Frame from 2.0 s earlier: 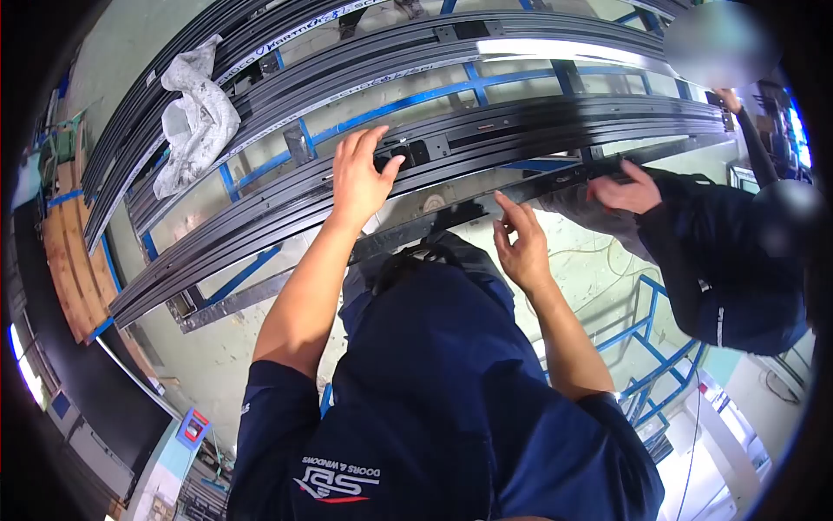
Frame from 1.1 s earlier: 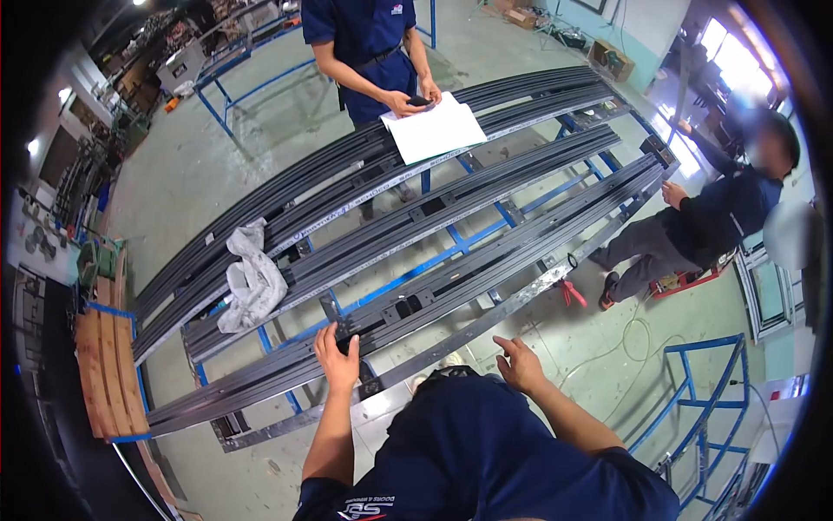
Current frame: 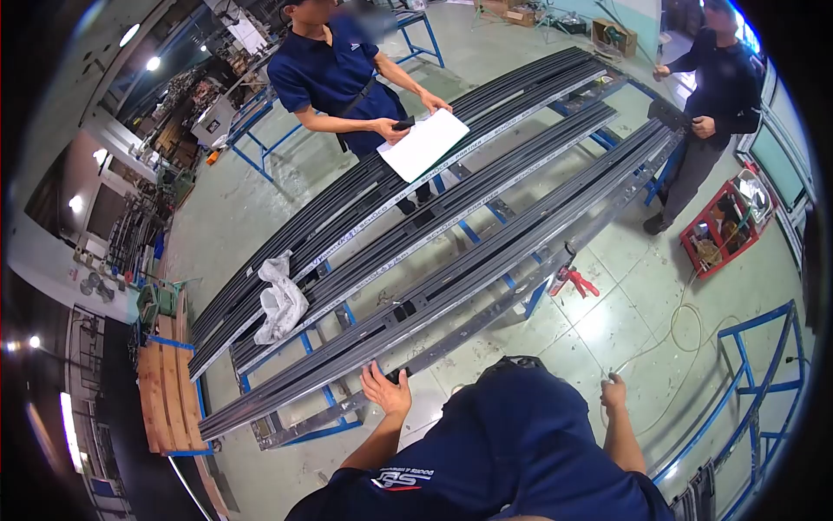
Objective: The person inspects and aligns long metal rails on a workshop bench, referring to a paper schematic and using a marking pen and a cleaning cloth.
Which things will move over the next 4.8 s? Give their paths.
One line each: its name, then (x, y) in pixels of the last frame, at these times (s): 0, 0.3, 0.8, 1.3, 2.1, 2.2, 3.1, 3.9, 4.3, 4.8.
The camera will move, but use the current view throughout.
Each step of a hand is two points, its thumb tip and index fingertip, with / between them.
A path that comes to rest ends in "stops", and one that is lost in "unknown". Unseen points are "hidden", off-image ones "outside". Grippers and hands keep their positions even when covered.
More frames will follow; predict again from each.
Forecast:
left hand: (404, 372)/(372, 361) (404, 371)/(368, 377) (411, 366)/(369, 385) (415, 367)/(368, 386) (405, 364)/(359, 381) (404, 365)/(359, 382) (412, 366)/(366, 385) stops
right hand: (603, 383)/(609, 372) (626, 410)/(625, 404) (615, 386)/(618, 379) (611, 385)/(613, 379) (611, 388)/(613, 380) (611, 390)/(613, 383) stops

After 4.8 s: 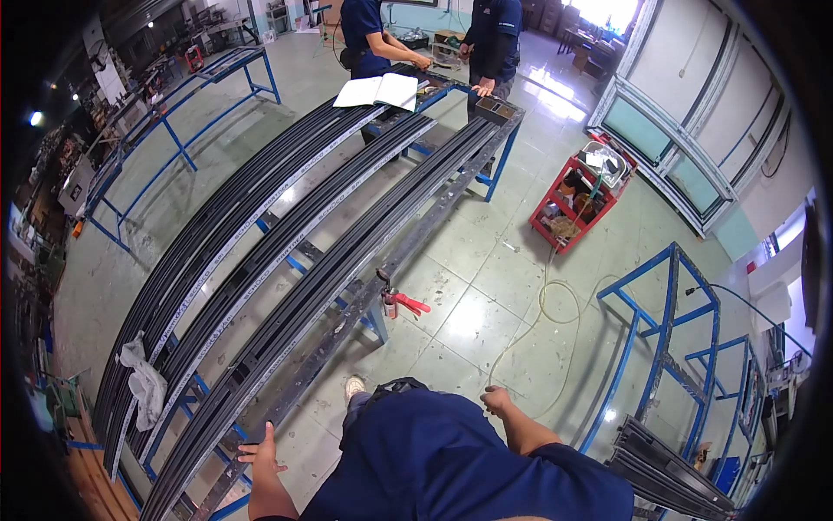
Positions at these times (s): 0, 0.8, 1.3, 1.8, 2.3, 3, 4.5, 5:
right hand: (481, 398)/(484, 389) (480, 398)/(483, 389) (481, 398)/(484, 389) (481, 397)/(484, 388) (489, 394)/(486, 390) (446, 353)/(447, 339) (367, 248)/(353, 238) (370, 249)/(355, 243)

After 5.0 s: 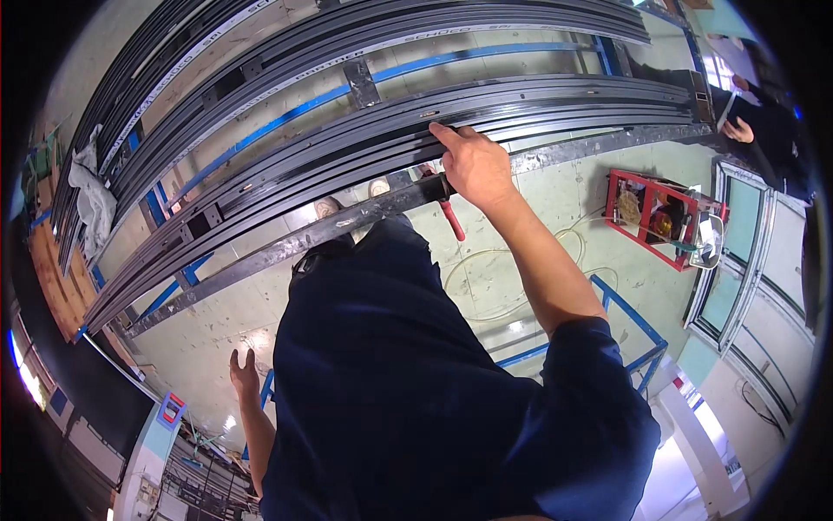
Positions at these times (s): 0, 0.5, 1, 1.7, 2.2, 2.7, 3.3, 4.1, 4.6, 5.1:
long dark grey metal rail with double cutout plate: (332, 152) (332, 152) (332, 152) (337, 138) (327, 141) (332, 136) stops
left hand: (249, 350)/(234, 348) (223, 323)/(199, 318) (209, 301)/(182, 300) (201, 302)/(190, 300) stops
right hand: (452, 153)/(437, 126) (430, 165)/(435, 131) (423, 162)/(437, 131) (422, 163)/(434, 132) (422, 164)/(436, 132) (424, 163)/(450, 129) (426, 161)/(455, 161) (426, 161)/(454, 130) (424, 160)/(441, 114) (425, 159)/(440, 114)

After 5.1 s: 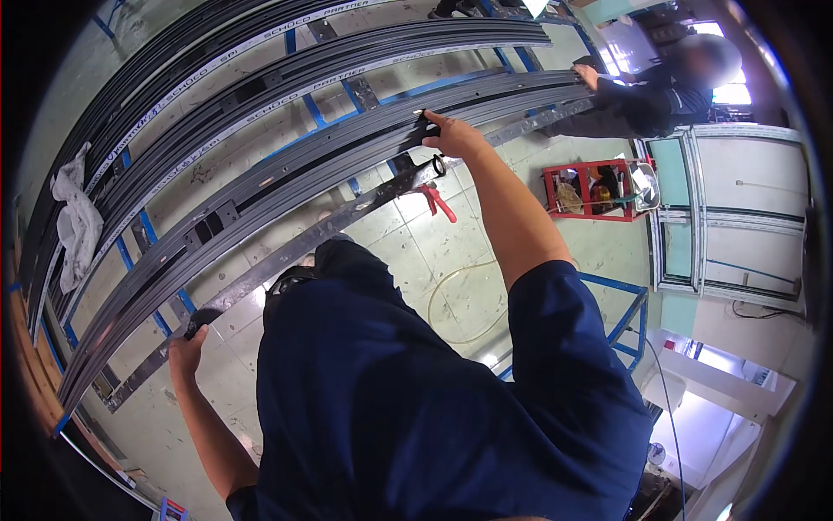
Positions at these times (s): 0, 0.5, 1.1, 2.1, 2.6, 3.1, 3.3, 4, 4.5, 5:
long dark grey metal rail with double cutout plate: (325, 150) (323, 151) (325, 151) (324, 164) (322, 155) (342, 145) (339, 147) stops
left hand: (204, 328)/(191, 329) (204, 329)/(191, 328) (206, 330)/(192, 326) (202, 321)/(185, 323) (184, 289)/(142, 247) stops
right hand: (422, 143)/(426, 110) (423, 143)/(426, 111) (422, 143)/(427, 110) (440, 135)/(440, 113) stops

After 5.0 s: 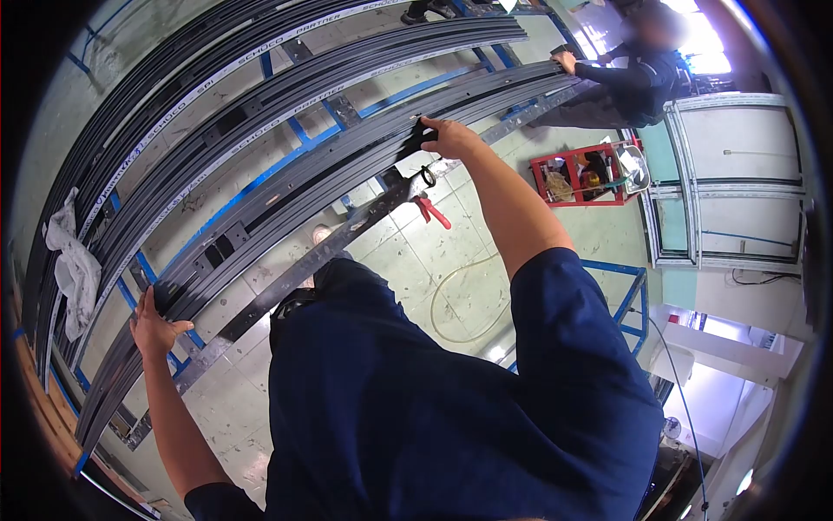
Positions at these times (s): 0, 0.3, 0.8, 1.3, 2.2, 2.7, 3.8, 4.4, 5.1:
long dark grey metal rail with double cutout plate: (324, 175) (324, 175) (323, 175) (313, 176) (293, 194) (292, 193) (292, 192) (294, 194) (281, 200)
right hand: (421, 147)/(421, 118) (423, 148)/(423, 117) (422, 148)/(423, 118) (422, 148)/(421, 118) (341, 196)/(334, 159) (341, 193)/(337, 157) (343, 194)/(335, 156) (340, 196)/(333, 158) (272, 251)/(253, 217)

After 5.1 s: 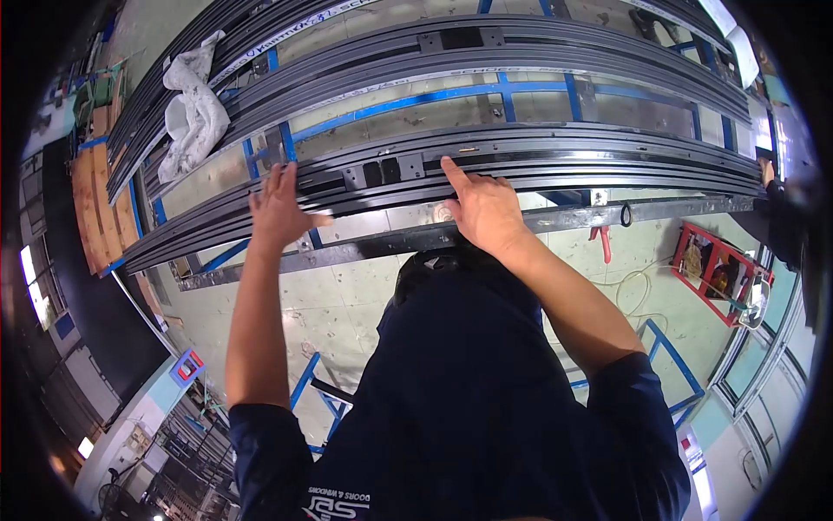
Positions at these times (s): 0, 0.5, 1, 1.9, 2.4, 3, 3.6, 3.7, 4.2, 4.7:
long dark grey metal rail with double cutout plate: (488, 158) (487, 158) (487, 161) (493, 152) (489, 157) (490, 159) (473, 157) (472, 157) (461, 162) (479, 152)
left hand: (328, 217)/(296, 160) (388, 160)/(391, 147) (390, 156)/(389, 148) (388, 155)/(385, 151) (386, 154)/(381, 151) (382, 158)/(379, 156) (371, 225)/(346, 149) (375, 220)/(349, 146) (377, 210)/(350, 145) (375, 209)/(350, 143)
right hand: (453, 204)/(450, 159) (450, 202)/(448, 165) (449, 203)/(448, 171) (447, 204)/(449, 172) (448, 202)/(449, 177) (452, 200)/(453, 183) (465, 188)/(466, 153) (426, 178)/(431, 151) (383, 158)/(388, 153) (374, 164)/(375, 156)

